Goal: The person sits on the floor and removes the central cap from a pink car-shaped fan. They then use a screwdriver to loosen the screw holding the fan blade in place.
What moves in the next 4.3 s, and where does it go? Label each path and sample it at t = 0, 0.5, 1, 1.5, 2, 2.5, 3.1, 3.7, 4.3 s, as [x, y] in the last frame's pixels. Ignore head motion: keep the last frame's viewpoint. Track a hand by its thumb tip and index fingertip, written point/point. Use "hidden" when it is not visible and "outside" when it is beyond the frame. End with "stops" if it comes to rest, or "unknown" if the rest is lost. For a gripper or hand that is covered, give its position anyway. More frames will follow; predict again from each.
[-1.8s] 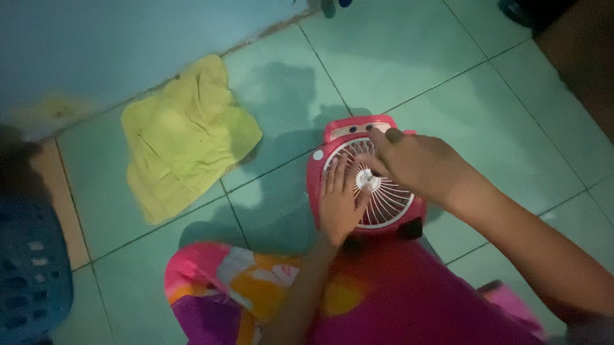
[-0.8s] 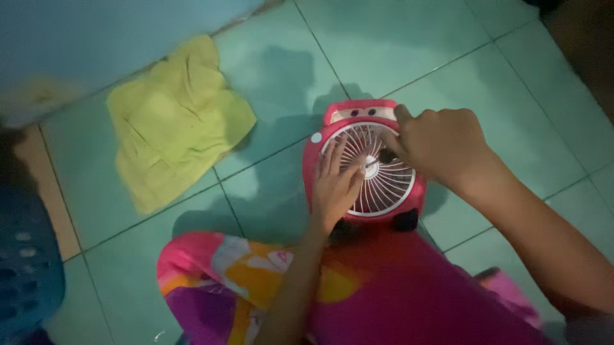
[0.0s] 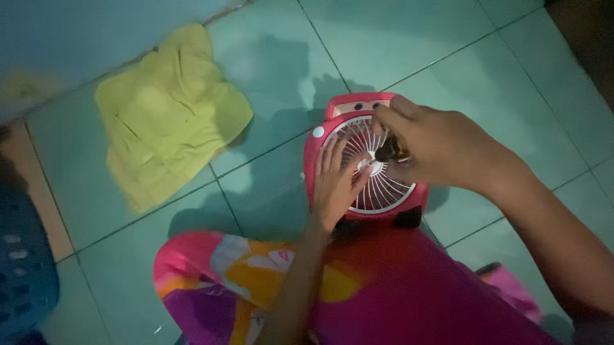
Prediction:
black and orange screwdriver: [389, 150] [386, 151] [391, 140] [390, 143] [385, 146] [386, 152] [376, 144] [393, 144] [391, 151]
right hand: [385, 172]/[382, 130] [377, 166]/[371, 117] [380, 151]/[385, 115] [380, 154]/[385, 119] [369, 168]/[368, 127] [376, 166]/[386, 111] [358, 147]/[371, 128] [415, 140]/[403, 130] [407, 156]/[393, 135]

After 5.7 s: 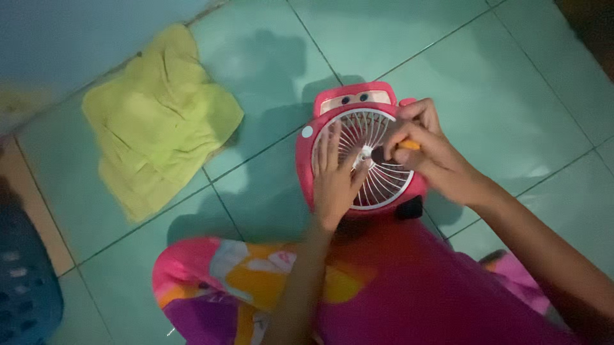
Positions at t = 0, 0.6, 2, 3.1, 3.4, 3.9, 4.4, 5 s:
black and orange screwdriver: [389, 151] [394, 143] [380, 135] [387, 141] [384, 146] [382, 152] [378, 149] [390, 142]
left hand: [369, 163]/[362, 140] [368, 165]/[360, 134] [367, 166]/[361, 135] [366, 166]/[359, 155] [369, 164]/[360, 154] [367, 165]/[360, 155] stops
right hand: [394, 153]/[388, 155] [385, 142]/[382, 139] [375, 159]/[392, 109] [370, 150]/[406, 132] [388, 170]/[382, 124] [377, 171]/[370, 124] [359, 169]/[364, 121] [373, 147]/[394, 117]

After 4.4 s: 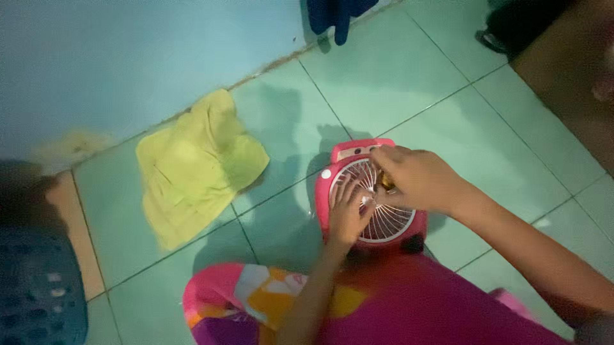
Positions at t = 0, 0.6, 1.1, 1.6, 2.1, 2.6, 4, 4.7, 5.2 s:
black and orange screwdriver: [385, 181] [394, 178] [399, 188] [398, 182] [393, 181] [393, 192] [382, 194] [393, 186] [391, 187]
right hand: [370, 197]/[373, 159] [380, 182]/[396, 159] [386, 191]/[402, 166] [391, 192]/[402, 174] [409, 194]/[405, 167] [401, 203]/[410, 175] [370, 207]/[384, 182] [397, 208]/[384, 179] [376, 185]/[381, 168]

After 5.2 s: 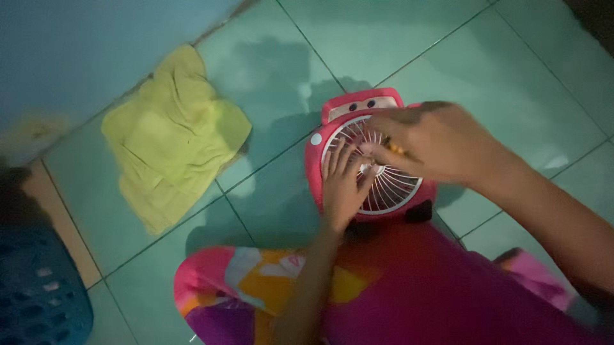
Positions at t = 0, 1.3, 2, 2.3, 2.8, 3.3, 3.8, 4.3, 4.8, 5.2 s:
black and orange screwdriver: [391, 151] [388, 147] [390, 149] [392, 148] [385, 144] [393, 140] [394, 141] [380, 136] [382, 126] [405, 142]
left hand: [375, 169]/[367, 156] [375, 169]/[367, 159] [374, 169]/[369, 159] [376, 170]/[370, 158] [379, 165]/[373, 155] [381, 163]/[375, 153] [385, 170]/[375, 155] [381, 166]/[375, 155] [383, 164]/[378, 150] [384, 162]/[375, 147]
right hand: [372, 151]/[378, 129] [379, 169]/[384, 124] [399, 141]/[419, 122] [378, 164]/[393, 118] [384, 135]/[401, 120] [388, 138]/[401, 114] [385, 145]/[404, 114] [385, 141]/[379, 110] [402, 115]/[380, 102] [390, 145]/[399, 126]

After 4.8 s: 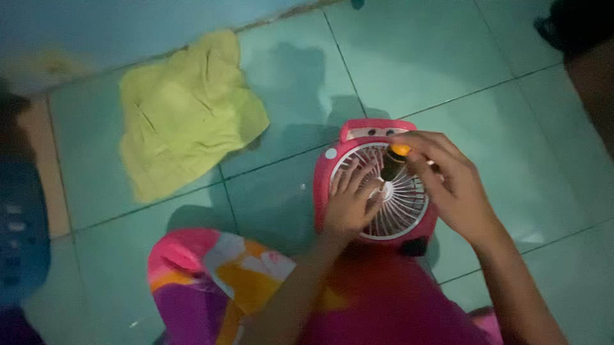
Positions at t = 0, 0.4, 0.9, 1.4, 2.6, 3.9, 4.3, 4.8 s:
black and orange screwdriver: [393, 164] [409, 182] [407, 176] [403, 189] [401, 179] [408, 179] [408, 185] [403, 183]
right hand: [413, 159]/[396, 142] [395, 182]/[408, 167] [423, 188]/[411, 167] [404, 208]/[411, 174] [412, 174]/[429, 154] [407, 182]/[423, 152] [395, 199]/[407, 170] [401, 202]/[410, 171]

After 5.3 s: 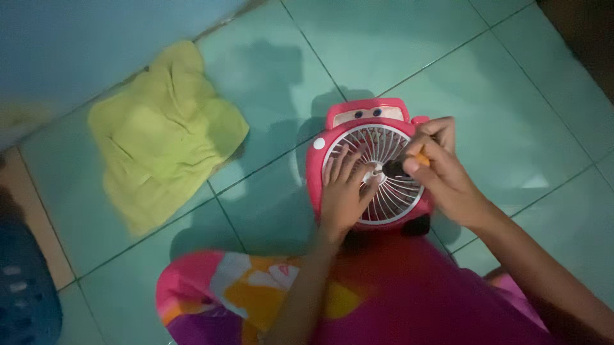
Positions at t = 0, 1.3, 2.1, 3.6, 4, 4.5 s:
black and orange screwdriver: [398, 167] [400, 169] [411, 169] [385, 157] [395, 152] [401, 171]
right hand: [406, 164]/[407, 160] [413, 181]/[422, 146] [417, 185]/[433, 150] [386, 112]/[390, 139] [390, 142]/[395, 119] [406, 199]/[396, 153]

